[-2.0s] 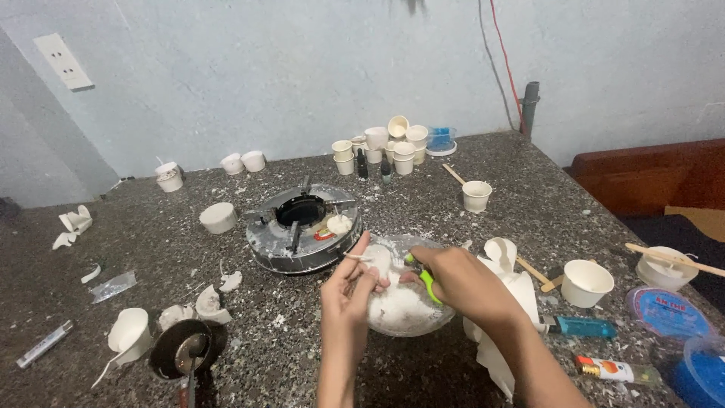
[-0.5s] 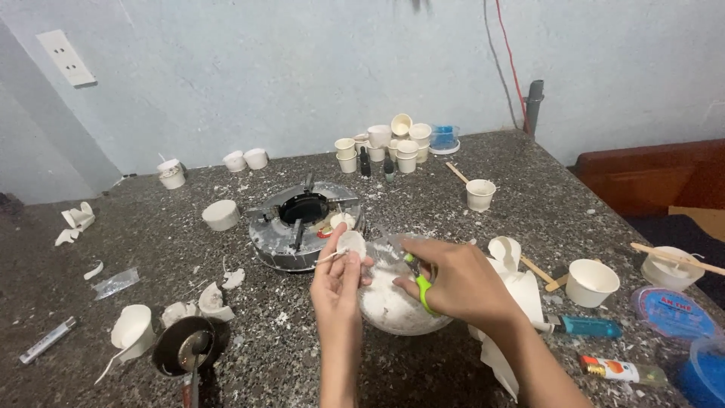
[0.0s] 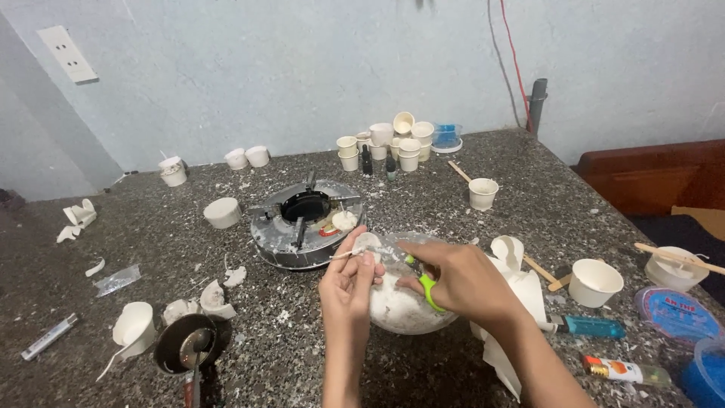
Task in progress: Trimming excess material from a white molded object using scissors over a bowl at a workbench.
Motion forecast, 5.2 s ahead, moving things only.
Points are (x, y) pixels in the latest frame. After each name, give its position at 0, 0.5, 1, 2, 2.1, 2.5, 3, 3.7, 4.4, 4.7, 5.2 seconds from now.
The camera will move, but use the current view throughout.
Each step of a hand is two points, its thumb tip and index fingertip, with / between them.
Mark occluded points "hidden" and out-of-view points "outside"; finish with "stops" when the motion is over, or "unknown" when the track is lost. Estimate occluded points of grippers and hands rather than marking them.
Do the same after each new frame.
green-handled scissors: (417, 274) (426, 261) (414, 276) (408, 275) (408, 275) (415, 274) (422, 261) (432, 250) (439, 242) stops
white molded wax piece with wick: (367, 246) (380, 247) (365, 245) (358, 249) (357, 249) (366, 249) (365, 250) (387, 248) (395, 247) (397, 241) (389, 249)
left hand: (374, 257)/(365, 227) (385, 259)/(376, 229) (369, 255)/(357, 223) (362, 259)/(346, 230) (363, 260)/(346, 230) (368, 259)/(357, 230) (367, 259)/(354, 231) (392, 268)/(368, 224) (400, 274)/(377, 221) (393, 263)/(380, 233) (375, 260)/(376, 236)
right hand: (399, 287)/(394, 242) (406, 278)/(404, 231) (400, 290)/(402, 249) (397, 297)/(398, 254) (396, 296)/(396, 253) (397, 293)/(397, 248) (433, 275)/(406, 235) (398, 264)/(401, 258) (403, 251)/(407, 258) stops

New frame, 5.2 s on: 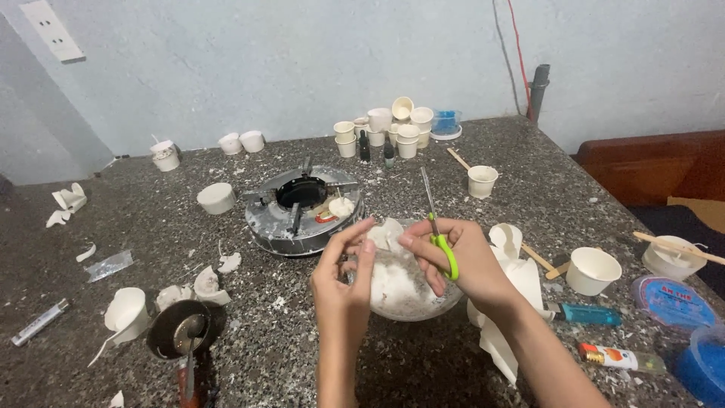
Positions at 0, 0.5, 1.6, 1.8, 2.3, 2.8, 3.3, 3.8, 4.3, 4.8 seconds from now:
green-handled scissors: (436, 229) (431, 234) (431, 242) (436, 237) (449, 276) (427, 273) (431, 277) (431, 278) (425, 276) (425, 272)
white molded wax piece with wick: (386, 236) (390, 236) (382, 240) (384, 245) (400, 233) (363, 232) (377, 238) (389, 242) stops
left hand: (371, 247)/(373, 222) (381, 247)/(393, 241) (369, 245)/(380, 240) (368, 245)/(371, 229) (399, 258)/(386, 225) (350, 250)/(350, 228) (363, 243)/(366, 231) (373, 244)/(377, 231) (374, 247)/(375, 234) (367, 247)/(368, 232)
right hand: (399, 239)/(399, 245) (400, 248)/(407, 257) (398, 258)/(399, 248) (402, 248)/(396, 246) (412, 230)/(419, 249) (409, 307)/(414, 313) (406, 312)/(414, 314) (402, 311)/(415, 318) (405, 306)/(404, 310) (400, 311)/(403, 312)

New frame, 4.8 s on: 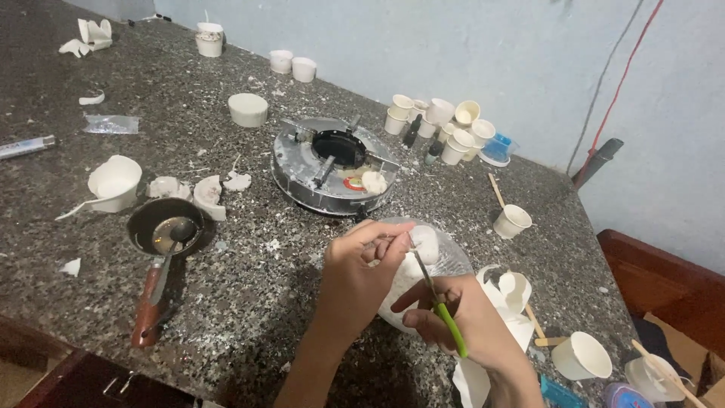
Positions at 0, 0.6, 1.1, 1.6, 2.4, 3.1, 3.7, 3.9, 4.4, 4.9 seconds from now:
green-handled scissors: (441, 288) (440, 293) (434, 298) (440, 302) (441, 301) (449, 298) (446, 297) (442, 300) (441, 299) (469, 274)
white molded wax piece with wick: (424, 244) (432, 246) (417, 236) (412, 234) (419, 243) (431, 244) (441, 252) (437, 250) (430, 243) (408, 224)
left hand: (403, 239)/(410, 224) (408, 242)/(416, 226) (393, 232)/(404, 218) (392, 231)/(398, 213) (401, 239)/(406, 221) (413, 244)/(415, 222) (420, 247)/(427, 230) (417, 246)/(423, 228) (408, 239)/(418, 223) (398, 232)/(389, 217)
right hand: (402, 315)/(399, 314) (407, 308)/(402, 308) (392, 320)/(396, 310) (410, 319)/(399, 314) (408, 314)/(398, 315) (414, 308)/(402, 312) (418, 315)/(405, 307) (407, 316)/(398, 308) (399, 319)/(398, 309) (428, 278)/(422, 275)

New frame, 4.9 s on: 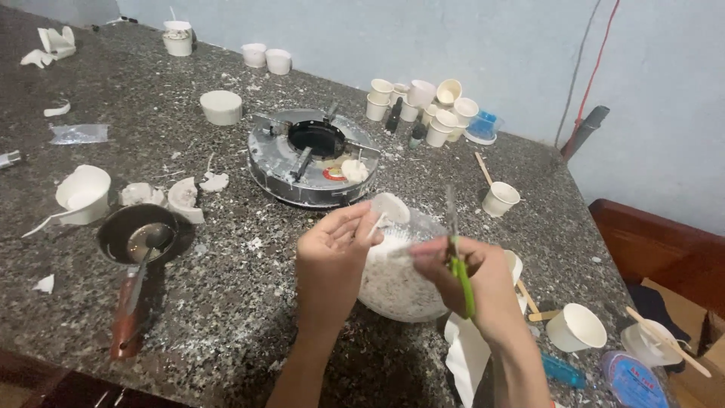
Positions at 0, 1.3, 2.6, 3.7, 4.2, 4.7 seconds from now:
green-handled scissors: (457, 256) (433, 272) (421, 281) (445, 254) (463, 244) (476, 239)
white molded wax piece with wick: (390, 211) (387, 206) (372, 203) (385, 211) (403, 227) (414, 232)
left hand: (379, 220)/(370, 205) (385, 220)/(377, 214) (372, 218)/(364, 185) (386, 230)/(378, 207) (398, 231)/(414, 249) (410, 232)/(405, 227)
right hand: (416, 264)/(409, 262) (391, 281)/(389, 285) (379, 297)/(381, 299) (406, 252)/(395, 256) (419, 237)/(419, 249) (431, 238)/(432, 236)

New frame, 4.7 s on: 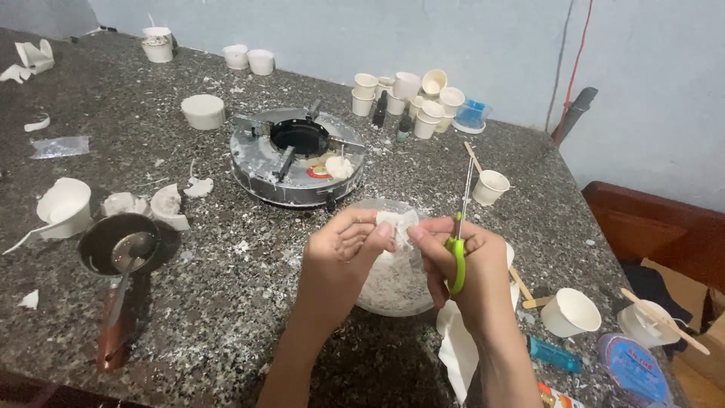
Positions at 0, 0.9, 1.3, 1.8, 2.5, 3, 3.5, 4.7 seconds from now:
green-handled scissors: (460, 230) (418, 261) (416, 256) (411, 262) (402, 258) (399, 266) (403, 266) (396, 265)
white molded wax piece with wick: (397, 227) (389, 219) (387, 211) (388, 215) (379, 213) (369, 215) (375, 226) (373, 219)
left hand: (391, 227)/(388, 222) (379, 221)/(379, 211) (380, 222)/(377, 212) (388, 231)/(386, 209) (384, 226)/(372, 213) (378, 235)/(382, 233) (384, 240)/(350, 272) (380, 225)/(381, 243)
right hand: (415, 232)/(416, 230) (375, 274)/(379, 268) (373, 266)/(375, 266) (368, 272)/(380, 283) (355, 277)/(372, 283) (355, 287)/(379, 295) (359, 284)/(398, 290) (354, 274)/(371, 285)

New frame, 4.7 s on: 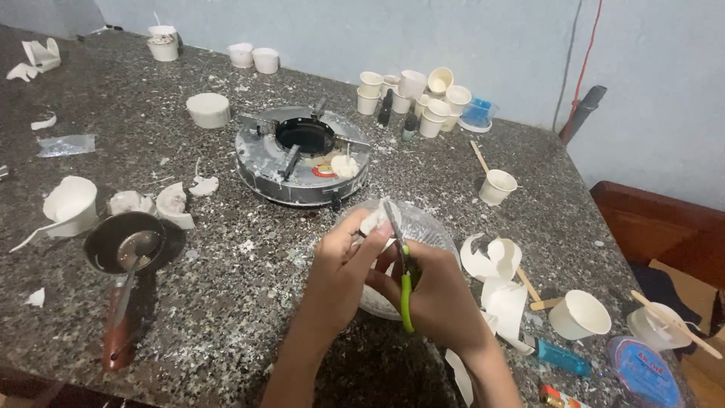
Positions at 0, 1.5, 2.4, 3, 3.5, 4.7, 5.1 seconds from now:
green-handled scissors: (403, 266) (401, 264) (403, 261) (405, 262) (424, 255) (415, 259) (422, 257)
white molded wax piece with wick: (381, 220) (362, 209) (378, 221) (373, 225) (376, 221) (383, 213) (381, 212)
left hand: (387, 226)/(388, 244) (372, 217)/(365, 190) (379, 229)/(382, 200) (376, 234)/(382, 210) (384, 235)/(374, 217) (383, 230)/(366, 188) (372, 223)/(373, 178)
right hand: (361, 275)/(378, 286) (362, 290)/(371, 269) (361, 277)/(373, 274) (365, 279)/(381, 284) (378, 270)/(391, 260) (371, 272)/(384, 274) (375, 274)/(389, 271)

